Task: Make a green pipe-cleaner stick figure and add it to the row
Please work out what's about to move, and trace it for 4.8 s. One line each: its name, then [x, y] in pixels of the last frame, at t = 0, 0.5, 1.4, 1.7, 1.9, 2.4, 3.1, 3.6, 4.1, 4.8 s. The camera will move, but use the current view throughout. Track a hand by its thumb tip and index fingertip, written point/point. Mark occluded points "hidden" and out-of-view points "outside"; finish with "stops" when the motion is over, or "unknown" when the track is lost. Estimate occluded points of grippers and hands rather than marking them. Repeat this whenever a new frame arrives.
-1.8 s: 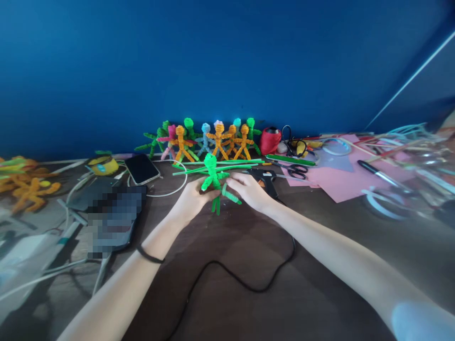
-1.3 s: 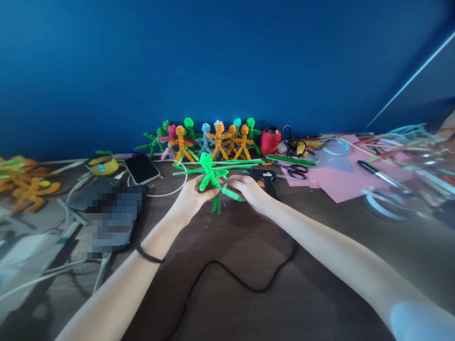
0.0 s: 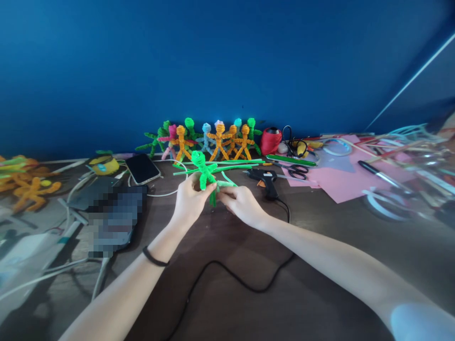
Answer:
green pipe-cleaner stick figure: [207, 174] [211, 178] stops
left hand: [216, 184]/[214, 181] [219, 188]/[219, 185] [222, 190]/[218, 180] [220, 188]/[216, 179] [220, 188]/[216, 178] [219, 189]/[217, 181] stops
right hand: [219, 196]/[219, 206] [225, 191]/[231, 201] [225, 186]/[223, 187] [223, 192]/[219, 187] [224, 192]/[219, 188] [223, 193]/[220, 192] [221, 197]/[222, 195] [223, 198]/[221, 192] [222, 197]/[222, 197] [220, 196]/[222, 201]

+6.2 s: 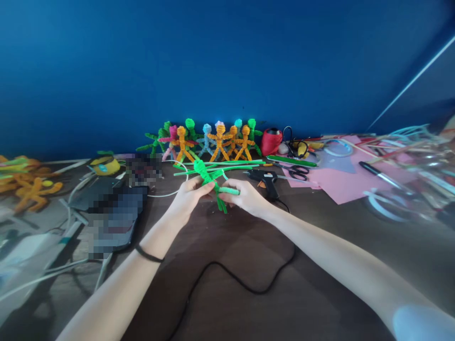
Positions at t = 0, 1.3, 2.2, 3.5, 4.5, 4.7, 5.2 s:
green pipe-cleaner stick figure: [209, 180] [203, 177] [203, 178] [198, 176] [202, 177] stops
light green pipe cleaner: hidden hidden hidden [221, 120] [260, 195] stops
left hand: [217, 184]/[218, 183] [210, 179]/[210, 179] [209, 186]/[210, 174] [202, 185]/[206, 175] [207, 188]/[210, 180] [208, 188]/[210, 178] [207, 185]/[210, 175]
right hand: [217, 196]/[222, 197] [219, 189]/[219, 192] [223, 184]/[221, 189] [226, 132]/[223, 132] [252, 195]/[250, 198] [251, 194]/[249, 198] [248, 197]/[246, 200]

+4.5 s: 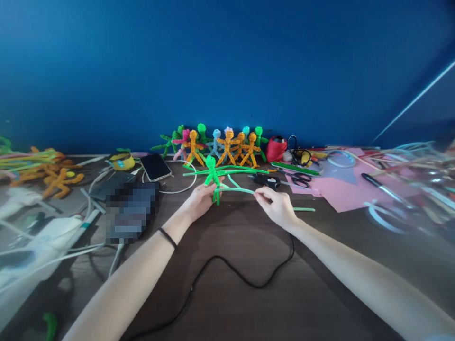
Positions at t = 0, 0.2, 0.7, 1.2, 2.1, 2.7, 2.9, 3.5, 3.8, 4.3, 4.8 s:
green pipe-cleaner stick figure: [214, 176] [213, 173] [213, 173] [214, 169] [221, 164] [214, 166] [213, 165] [223, 170] [229, 178] [232, 178] [223, 171]
light green pipe cleaner: [264, 196] [263, 196] [262, 198] [262, 194] [251, 206] [250, 198] [249, 198] [251, 193] hidden hidden hidden
left hand: [218, 186]/[221, 180] [219, 186]/[221, 178] [218, 184]/[221, 175] [219, 181]/[219, 173] [220, 175]/[218, 171] [217, 178]/[215, 176] [216, 178]/[215, 176] [222, 185]/[222, 184] [225, 190]/[222, 192] [228, 189]/[224, 189] [222, 181]/[217, 182]
right hand: [257, 195]/[256, 198] [256, 194]/[255, 198] [254, 197]/[252, 199] [250, 191]/[250, 190] [221, 187]/[217, 173] [221, 181]/[222, 177] [222, 181]/[222, 175] [224, 183]/[227, 182] [223, 185]/[226, 186] [223, 182]/[227, 186] [225, 179]/[223, 180]

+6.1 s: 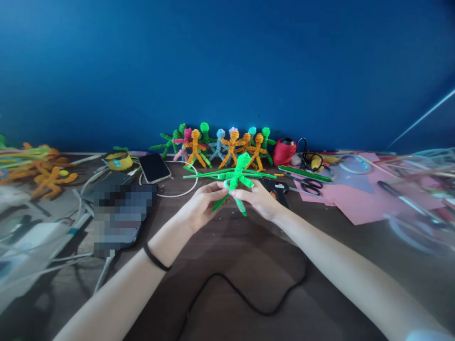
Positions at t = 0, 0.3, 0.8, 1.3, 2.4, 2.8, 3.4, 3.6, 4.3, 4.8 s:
green pipe-cleaner stick figure: [236, 178] [237, 177] [237, 178] [238, 178] [245, 172] [248, 171] [251, 168] [254, 166] [248, 170] [248, 170]
light green pipe cleaner: hidden hidden hidden hidden [211, 165] [205, 175] [184, 230] [215, 223] [192, 236] [183, 231]
left hand: [232, 190]/[229, 189] [233, 191]/[229, 189] [233, 187]/[228, 189] [229, 186]/[226, 188] [220, 182]/[222, 178] [233, 188]/[235, 192] [241, 197]/[241, 204] [244, 195]/[241, 204] [231, 201]/[235, 197] [230, 202]/[233, 203]
right hand: [230, 194]/[224, 189] [233, 194]/[228, 191] [229, 195]/[224, 190] [230, 195]/[227, 190] [236, 188]/[239, 189] [239, 188]/[242, 188] [241, 181]/[243, 184] [243, 179]/[245, 182] [238, 184]/[239, 187] [242, 185]/[244, 187]

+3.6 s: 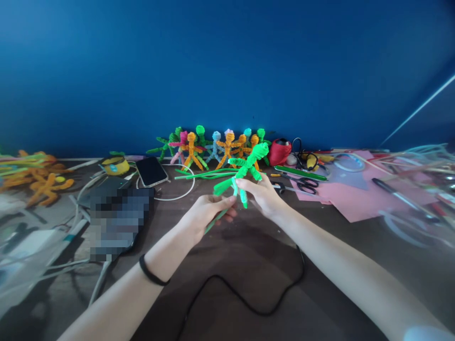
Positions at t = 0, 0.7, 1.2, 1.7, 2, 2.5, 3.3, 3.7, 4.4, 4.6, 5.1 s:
green pipe-cleaner stick figure: [246, 169] [241, 172] [241, 172] [240, 174] [236, 178] [241, 176] [242, 173] [239, 176] [243, 172] [243, 172] [240, 174]
light green pipe cleaner: [209, 225] [186, 239] [177, 235] [168, 230] [175, 221] [210, 191] [196, 221] [220, 191] [212, 224] [211, 225] [199, 219]
left hand: [237, 197]/[235, 206] [225, 203]/[229, 199] [224, 204]/[227, 205] [228, 201]/[225, 207] [226, 198]/[222, 206] [225, 190]/[224, 200] [235, 199]/[235, 206] [222, 190]/[220, 197] [238, 202]/[240, 209] [237, 203]/[239, 208] [223, 199]/[223, 200]
right hand: [235, 181]/[238, 184] [231, 186]/[233, 189] [235, 187]/[238, 189] [234, 189]/[236, 192] [233, 195]/[235, 197] [235, 191]/[240, 193] [235, 186]/[237, 191] [234, 194]/[235, 195] [237, 186]/[240, 191] [236, 184]/[237, 188] [235, 189]/[239, 193]

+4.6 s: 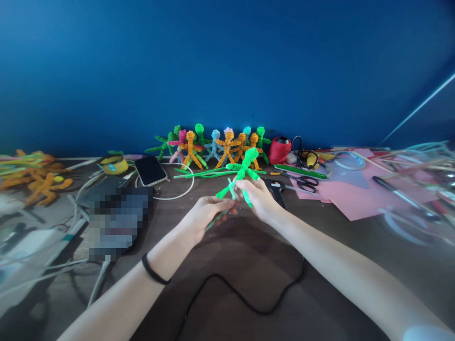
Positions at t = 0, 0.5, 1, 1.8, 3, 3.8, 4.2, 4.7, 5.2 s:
green pipe-cleaner stick figure: [243, 170] [240, 173] [240, 173] [244, 169] [234, 175] [245, 171] stops
light green pipe cleaner: [210, 224] [198, 218] [198, 210] [219, 205] [219, 193] [225, 206] [189, 226] [190, 231] [189, 231]
left hand: [237, 202]/[239, 206] [223, 198]/[223, 198] [220, 190]/[219, 191] [232, 202]/[238, 201] [219, 191]/[217, 197] [241, 202]/[240, 211] [232, 205]/[234, 210] [231, 198]/[230, 204] [228, 200]/[232, 205]
right hand: [235, 183]/[237, 187] [235, 188]/[238, 191] [234, 188]/[237, 192] [232, 178]/[241, 191] [227, 191]/[235, 199] [233, 179]/[240, 189] [232, 181]/[239, 191] [234, 179]/[242, 191] [232, 182]/[236, 193]

